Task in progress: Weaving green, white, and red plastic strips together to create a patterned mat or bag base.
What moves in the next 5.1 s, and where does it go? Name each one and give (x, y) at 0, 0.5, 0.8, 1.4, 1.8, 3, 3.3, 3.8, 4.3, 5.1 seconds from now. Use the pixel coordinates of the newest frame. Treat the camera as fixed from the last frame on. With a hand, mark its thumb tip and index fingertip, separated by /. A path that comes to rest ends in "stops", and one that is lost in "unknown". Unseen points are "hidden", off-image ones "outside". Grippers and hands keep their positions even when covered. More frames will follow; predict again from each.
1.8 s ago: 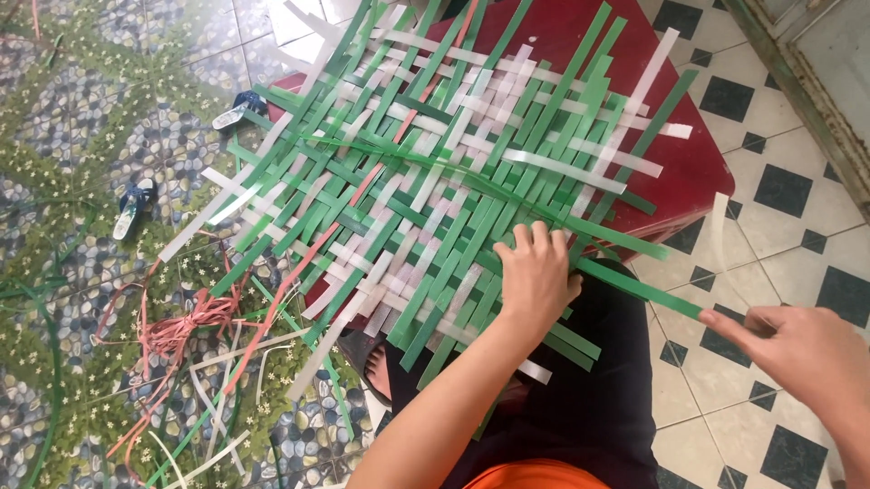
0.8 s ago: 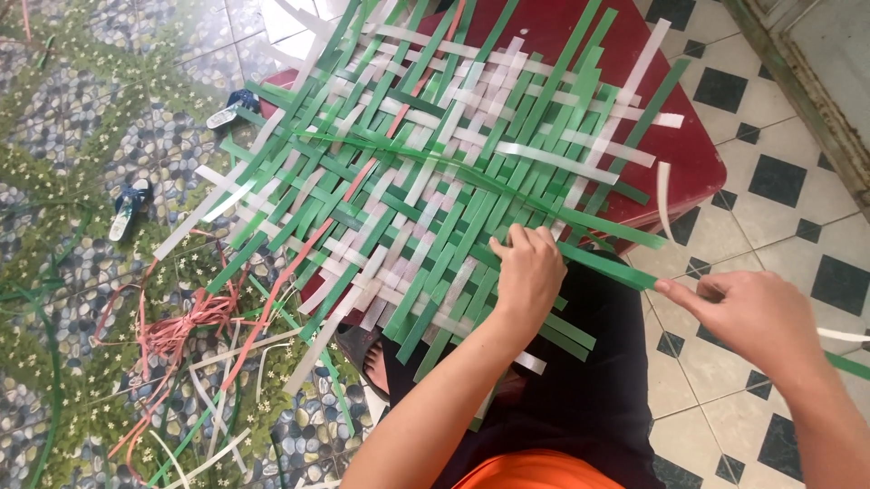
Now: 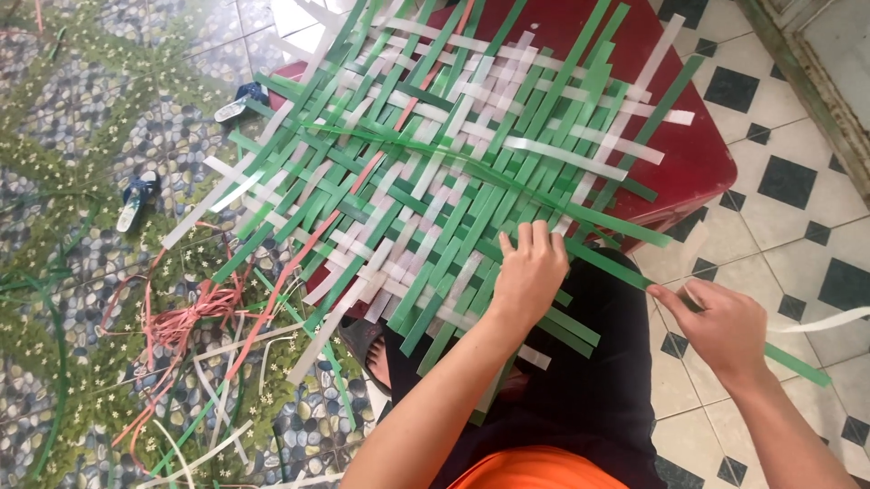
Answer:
white plastic strip: (788, 330) (794, 328) (781, 342) (789, 349) (796, 341) (793, 348) (782, 334) (800, 339) (783, 330) (769, 348)
left hand: (532, 265)/(541, 251) (538, 244)/(539, 251) (567, 255)/(545, 234) (501, 244)/(514, 237) (521, 249)/(517, 235) (517, 234)/(509, 220) (518, 236)/(511, 223) (519, 247)/(507, 228) (514, 231)/(511, 221) (536, 228)/(519, 214)
right hand: (650, 296)/(688, 319) (651, 300)/(701, 327) (644, 301)/(675, 330) (646, 284)/(670, 323) (651, 275)/(681, 322) (648, 289)/(680, 333) (644, 282)/(681, 327) (650, 283)/(692, 327) (639, 273)/(671, 312) (635, 285)/(658, 332)

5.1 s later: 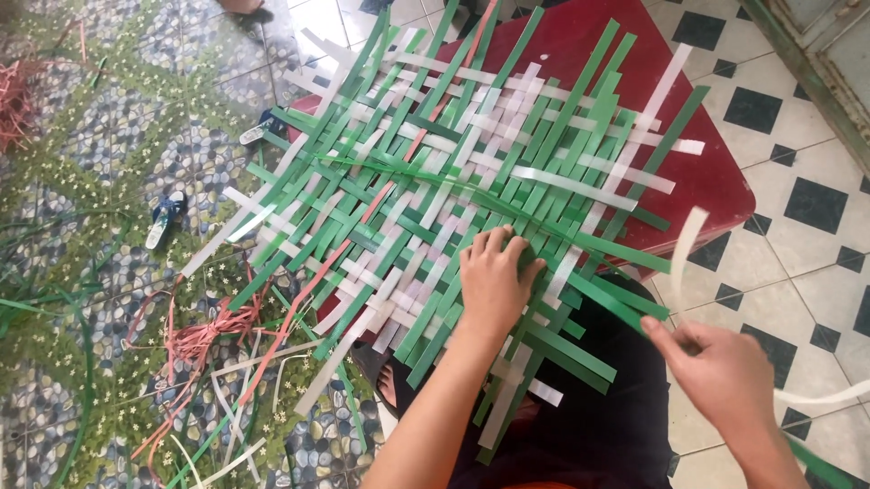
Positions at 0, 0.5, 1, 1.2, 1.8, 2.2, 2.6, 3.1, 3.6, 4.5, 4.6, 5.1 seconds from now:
green plastic strip: (632, 318) (603, 306) (598, 297) (598, 295) (593, 296) (596, 299) (602, 296) (596, 293) (593, 293) (581, 280) (584, 282) (592, 288)
white plastic strip: (788, 398) (748, 362) (743, 344) (738, 359) (730, 345) (739, 349) (751, 337) (745, 332) (737, 327) (713, 288) (721, 297) (728, 308)
left hand: (542, 261)/(525, 247) (527, 247)/(527, 225) (534, 264)/(521, 251) (531, 262)/(519, 255) (539, 265)/(526, 258) (533, 255)/(528, 249) (531, 257)/(527, 235) (535, 254)/(535, 239) (529, 258)/(526, 246) (537, 272)/(512, 238) (535, 269)/(511, 237) (529, 266)/(513, 250)
right hand: (645, 324)/(669, 373) (610, 314)/(631, 355) (612, 297)/(623, 340) (609, 297)/(620, 340) (600, 301)/(622, 343) (604, 308)/(627, 346) (617, 299)/(636, 338) (608, 295)/(629, 336) (602, 298)/(634, 338) (589, 285)/(622, 304) (585, 298)/(622, 311) (609, 313)/(634, 321)

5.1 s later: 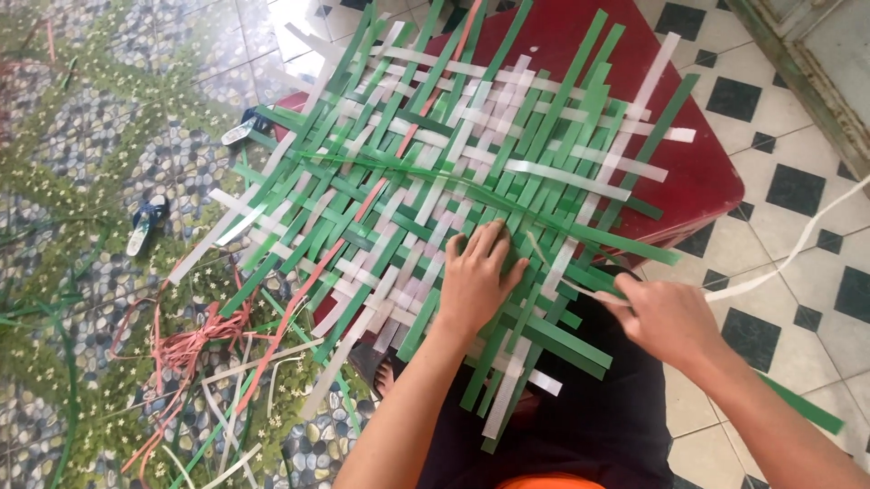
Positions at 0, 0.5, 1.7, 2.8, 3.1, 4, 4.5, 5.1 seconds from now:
green plastic strip: (587, 278) (582, 288) (573, 274) (581, 274) (576, 273) (575, 287) (564, 285) (571, 276)
white plastic strip: (720, 293) (719, 320) (699, 284) (703, 283) (704, 293) (698, 329) (688, 312) (626, 326)
left hand: (525, 259)/(508, 244) (528, 261)/(507, 224) (524, 262)/(508, 230) (531, 262)/(491, 229) (527, 261)/(495, 220) (522, 258)/(493, 226) (524, 261)/(490, 200) (518, 261)/(497, 218)
right hand: (604, 303)/(629, 310) (591, 307)/(615, 317) (581, 291)/(616, 296) (585, 293)/(619, 305) (580, 286)/(615, 308) (583, 287)/(590, 322) (569, 276)/(604, 317) (604, 344)/(636, 331)

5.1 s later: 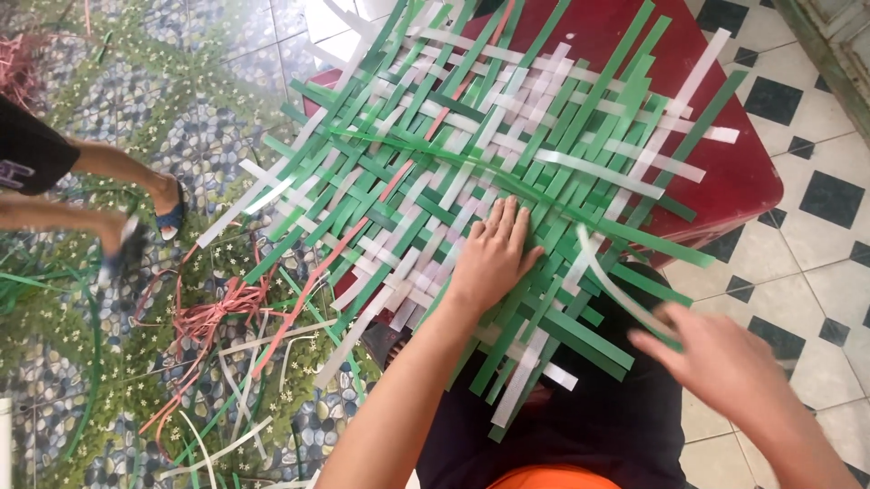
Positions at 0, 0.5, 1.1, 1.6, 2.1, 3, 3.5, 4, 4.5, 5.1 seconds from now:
green plastic strip: (598, 269) (611, 270) (604, 266) (605, 259) (607, 262) (602, 257) (600, 257) (597, 254) (531, 219) (514, 230)
white plastic strip: (652, 322) (660, 253) (806, 356) (831, 319) (836, 321) (832, 294) (825, 303) (801, 284) (545, 198) (632, 246)
left hand: (544, 251)/(525, 207) (542, 249)/(504, 189) (540, 247)/(501, 189) (544, 248)/(496, 184) (483, 202)/(476, 192) (476, 206)/(471, 208) (475, 198)/(474, 203) (480, 209)/(474, 202) (480, 197)/(476, 194) (503, 224)/(477, 193)
right hand: (629, 338)/(662, 328) (702, 331)/(708, 312) (681, 335)/(694, 336) (686, 311)/(690, 283) (687, 317)/(689, 292) (699, 311)/(693, 284) (696, 318)/(694, 292) (664, 302)/(663, 278) (532, 217)/(536, 226) (494, 193)/(512, 197)

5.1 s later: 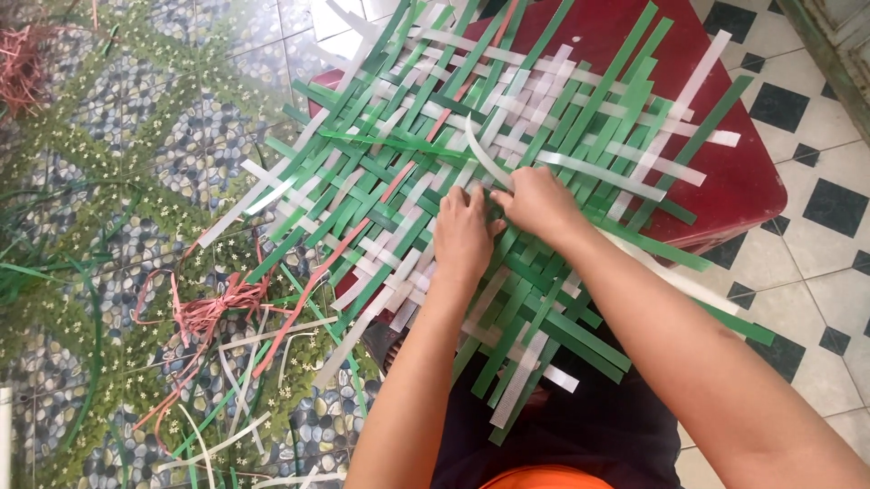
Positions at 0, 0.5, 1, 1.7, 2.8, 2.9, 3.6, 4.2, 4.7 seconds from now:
green plastic strip: (514, 234) (504, 238) (501, 241) (503, 238) (525, 234) (526, 233) (535, 227) (532, 228) (525, 230)
white plastic strip: (632, 253) (616, 248) (608, 245) (636, 252) (648, 258) (648, 261) (662, 252) (664, 258) (523, 204)
left hand: (503, 228)/(478, 196) (503, 229)/(482, 191) (501, 230)/(481, 196) (502, 228)/(481, 205) (488, 200)/(483, 194) (489, 199)/(486, 197) (487, 204)/(487, 201) (500, 209)/(488, 201) (502, 211)/(485, 208)
right hand: (495, 197)/(513, 200) (498, 214)/(505, 200) (503, 212)/(501, 202) (513, 218)/(499, 204) (524, 237)/(526, 251) (524, 236)/(528, 252) (534, 231)/(556, 242) (536, 241)/(534, 255) (532, 232)/(554, 241)

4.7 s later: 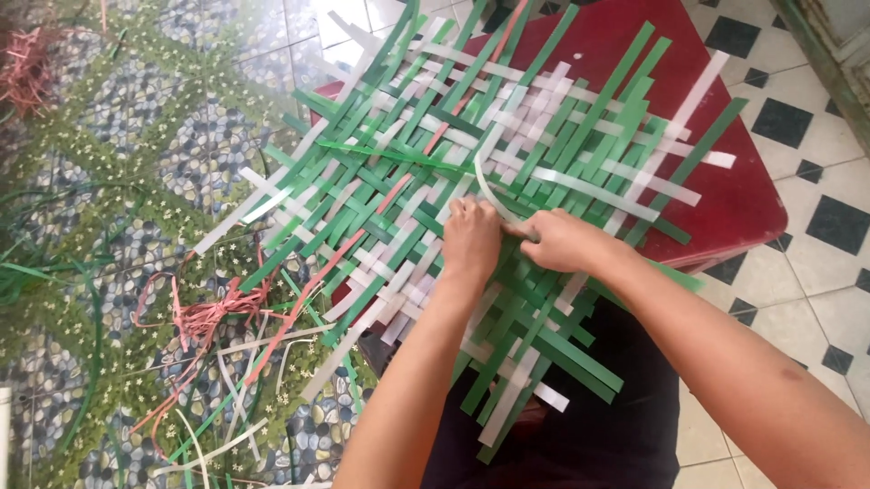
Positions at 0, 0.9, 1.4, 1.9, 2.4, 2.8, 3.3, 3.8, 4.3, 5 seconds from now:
green plastic strip: (513, 249) (495, 263) (495, 263) (495, 263) (495, 263) (495, 263) (495, 263) (495, 263) (495, 263) (563, 263)
white plastic strip: (514, 220) (653, 283) (634, 284) (638, 282) (638, 279) (638, 279) (634, 274) (630, 277) (640, 262) (705, 305)
left hand: (497, 222)/(479, 220) (496, 238)/(457, 199) (493, 242)/(447, 203) (488, 241)/(447, 203) (455, 209)/(443, 199) (449, 205)/(448, 198) (453, 205)/(445, 200) (454, 207)/(446, 183) (496, 212)/(449, 191) (506, 213)/(438, 179)
right hand: (523, 247)/(545, 258) (519, 260)/(503, 243) (497, 252)/(484, 229) (491, 247)/(490, 220) (495, 261)/(497, 226) (494, 261)/(494, 226) (491, 263)/(495, 222) (485, 269)/(491, 220) (626, 366)/(639, 324) (668, 318)/(662, 330)

